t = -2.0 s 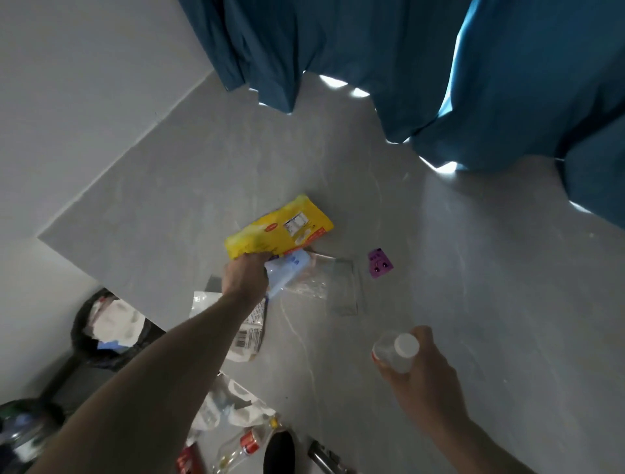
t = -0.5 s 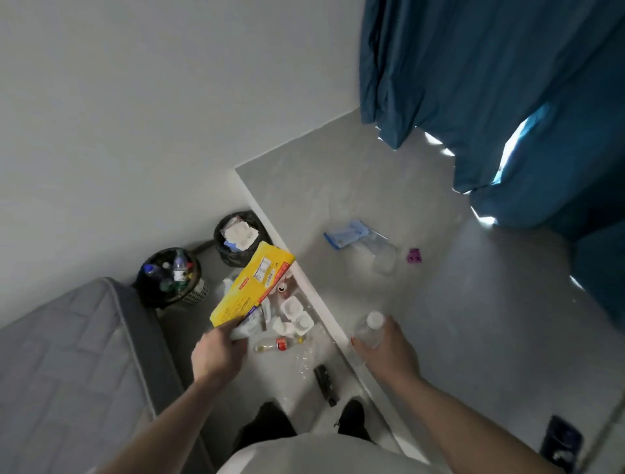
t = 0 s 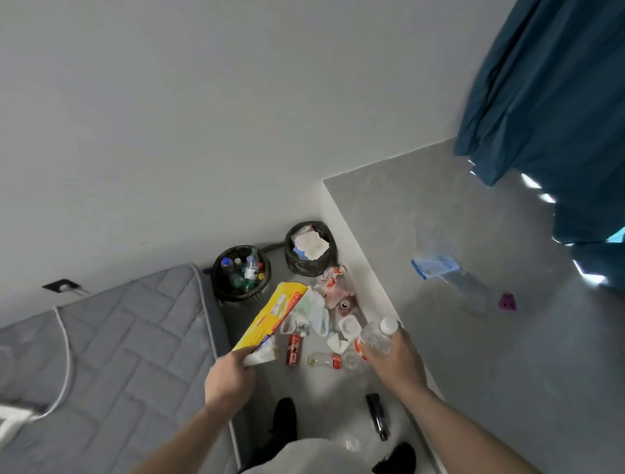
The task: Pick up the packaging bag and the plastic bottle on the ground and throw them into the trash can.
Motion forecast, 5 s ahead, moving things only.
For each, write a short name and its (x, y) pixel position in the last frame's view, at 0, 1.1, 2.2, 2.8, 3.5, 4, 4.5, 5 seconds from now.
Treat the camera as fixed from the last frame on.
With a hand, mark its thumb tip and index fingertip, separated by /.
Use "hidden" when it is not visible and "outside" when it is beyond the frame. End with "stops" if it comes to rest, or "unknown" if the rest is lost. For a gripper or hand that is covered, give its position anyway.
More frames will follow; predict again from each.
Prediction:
yellow packaging bag: (270, 318) (198, 201) (246, 218) (236, 220) (282, 238) (305, 232) stops
clear water bottle with white cap: (373, 341) (271, 244) (232, 272) (238, 268) stops
left hand: (250, 367)/(263, 345) (175, 226)/(187, 221) (217, 231)/(227, 227) (207, 237)/(218, 231) (256, 240)/(259, 239) (292, 242)/(297, 241) (306, 252)/(307, 251) (309, 252)/(309, 243)
right hand: (360, 344)/(384, 331) (258, 231)/(274, 223) (232, 267)/(240, 258) (239, 265)/(249, 255) (298, 275)/(305, 270) (308, 271)/(314, 267) stops

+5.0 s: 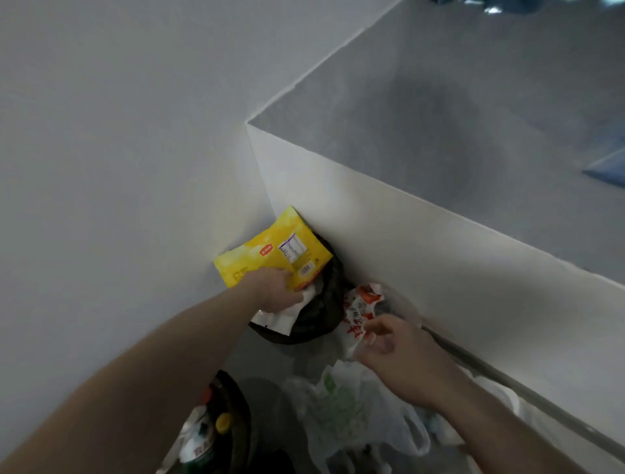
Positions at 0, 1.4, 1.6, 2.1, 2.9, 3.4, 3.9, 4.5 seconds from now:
opened red soda can: (423, 356) (423, 356) (423, 356) (407, 359) (352, 366) outside (49, 443) (120, 400)
yellow-capped bottle with red label: outside outside outside (480, 471) (505, 444) hidden outside outside
left hand: (303, 294)/(288, 276) (359, 456)/(350, 433) (369, 440)/(367, 415) (432, 385)/(445, 347) (356, 403)/(353, 337) outside (26, 444)/(13, 401) (114, 402)/(97, 374)
right hand: (356, 347)/(359, 324) (526, 429)/(522, 399) outside/(531, 441) (485, 452)/outside (468, 418)/(494, 381) outside outside/(160, 455) (145, 463)/(184, 414)

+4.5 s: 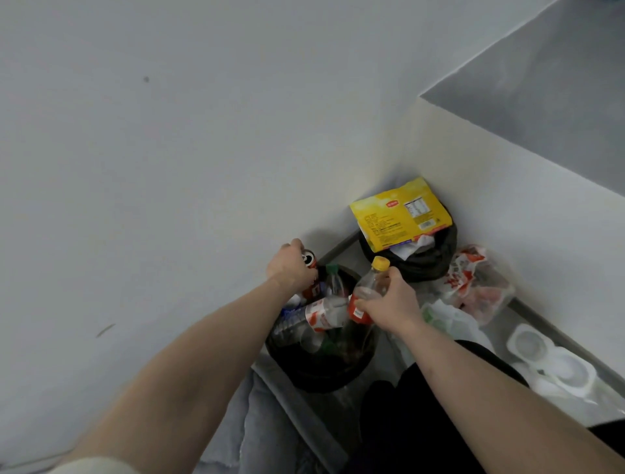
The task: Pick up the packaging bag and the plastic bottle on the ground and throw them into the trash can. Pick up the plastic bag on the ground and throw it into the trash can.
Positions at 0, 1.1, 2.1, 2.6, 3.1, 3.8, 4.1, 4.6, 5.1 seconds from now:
left hand: (315, 269)/(301, 252) (310, 270)/(302, 243) (616, 209)/outside unknown
right hand: (355, 298)/(375, 280) (354, 312)/(386, 288) outside unknown

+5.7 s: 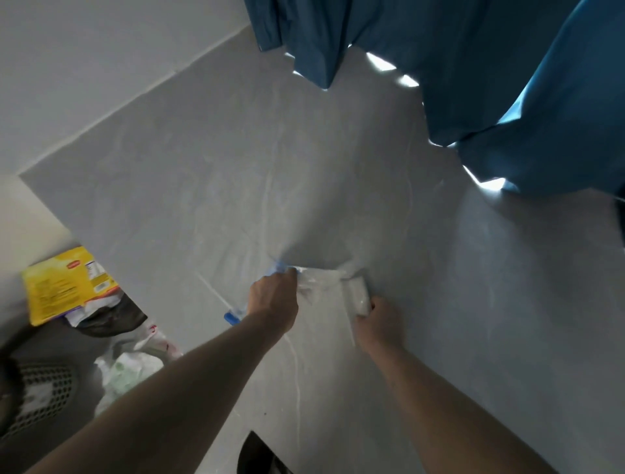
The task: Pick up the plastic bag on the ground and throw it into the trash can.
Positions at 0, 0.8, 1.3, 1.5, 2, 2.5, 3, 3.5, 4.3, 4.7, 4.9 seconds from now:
yellow packaging bag: (67, 283) (67, 283) (67, 283) (67, 283) (67, 283) (67, 283) (67, 283) (67, 283) (67, 283) (82, 275) (105, 276)
blue and clear plastic bag: (278, 284) (241, 452) outside outside hidden hidden outside outside (26, 262) (80, 269) (104, 268)
clear plastic tray: (356, 303) (366, 335) outside outside hidden hidden hidden outside (43, 265) (94, 280) (101, 285)
left hand: (287, 287)/(292, 274) (233, 469)/outside outside unknown
right hand: (359, 317)/(363, 314) (374, 361)/(385, 333) outside outside unknown

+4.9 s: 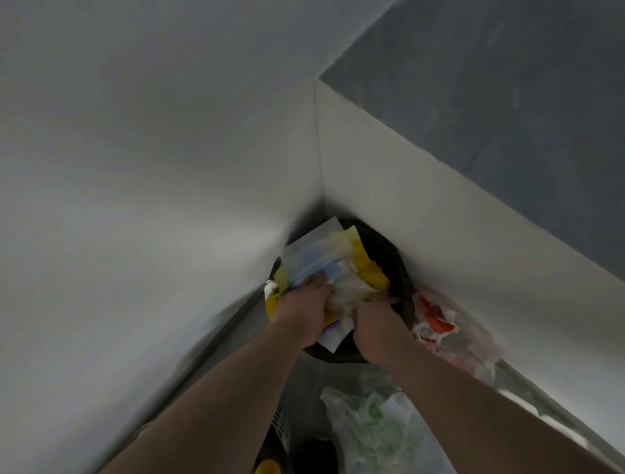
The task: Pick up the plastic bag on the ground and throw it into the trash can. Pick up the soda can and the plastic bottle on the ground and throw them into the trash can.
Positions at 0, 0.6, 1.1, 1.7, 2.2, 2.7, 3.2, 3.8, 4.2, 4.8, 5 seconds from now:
yellow packaging bag: (337, 274) (333, 262) (344, 269) (327, 281) stops
blue and clear plastic bag: (312, 259) (304, 249) (295, 252) (290, 271) stops
left hand: (332, 309)/(335, 280) (317, 319)/(332, 274) (347, 368)/(342, 310) outside outside outside outside unknown
right hand: (360, 321)/(359, 327) (358, 347)/(357, 319) (440, 424)/(430, 369) outside outside outside outside outside outside outside outside

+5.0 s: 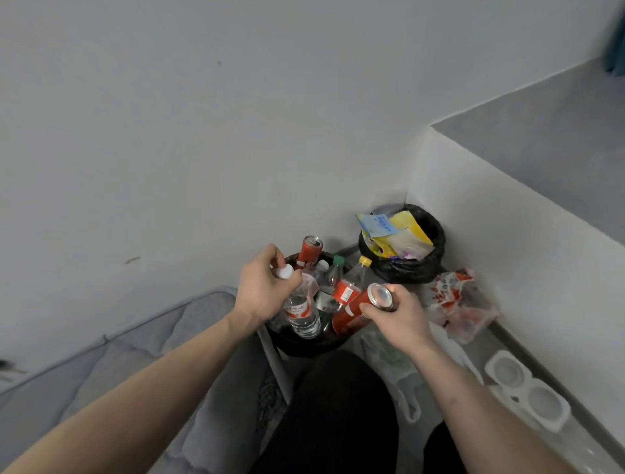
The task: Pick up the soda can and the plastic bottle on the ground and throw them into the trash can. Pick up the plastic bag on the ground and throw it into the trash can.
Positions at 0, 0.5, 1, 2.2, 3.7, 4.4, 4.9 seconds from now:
red cola can: (361, 309) (336, 286) (340, 268) (321, 260) stops
clear water bottle with white cap: (299, 304) (298, 296) (312, 283) (308, 284) (315, 292) stops
white plastic bag with green print: (393, 364) (393, 364) (393, 364) (393, 364) (393, 364) (393, 364) (405, 360)
left hand: (298, 274)/(281, 270) (303, 263)/(286, 252) (305, 249)/(298, 245) (316, 256)/(306, 256) (449, 374)/(447, 359) (448, 368)/(441, 362) (436, 395)/(425, 386)
right hand: (360, 307)/(374, 293) (333, 286)/(347, 260) (334, 254)/(344, 237) (323, 263)/(336, 230) outside (534, 451)/(542, 433) (459, 310)/(459, 308)

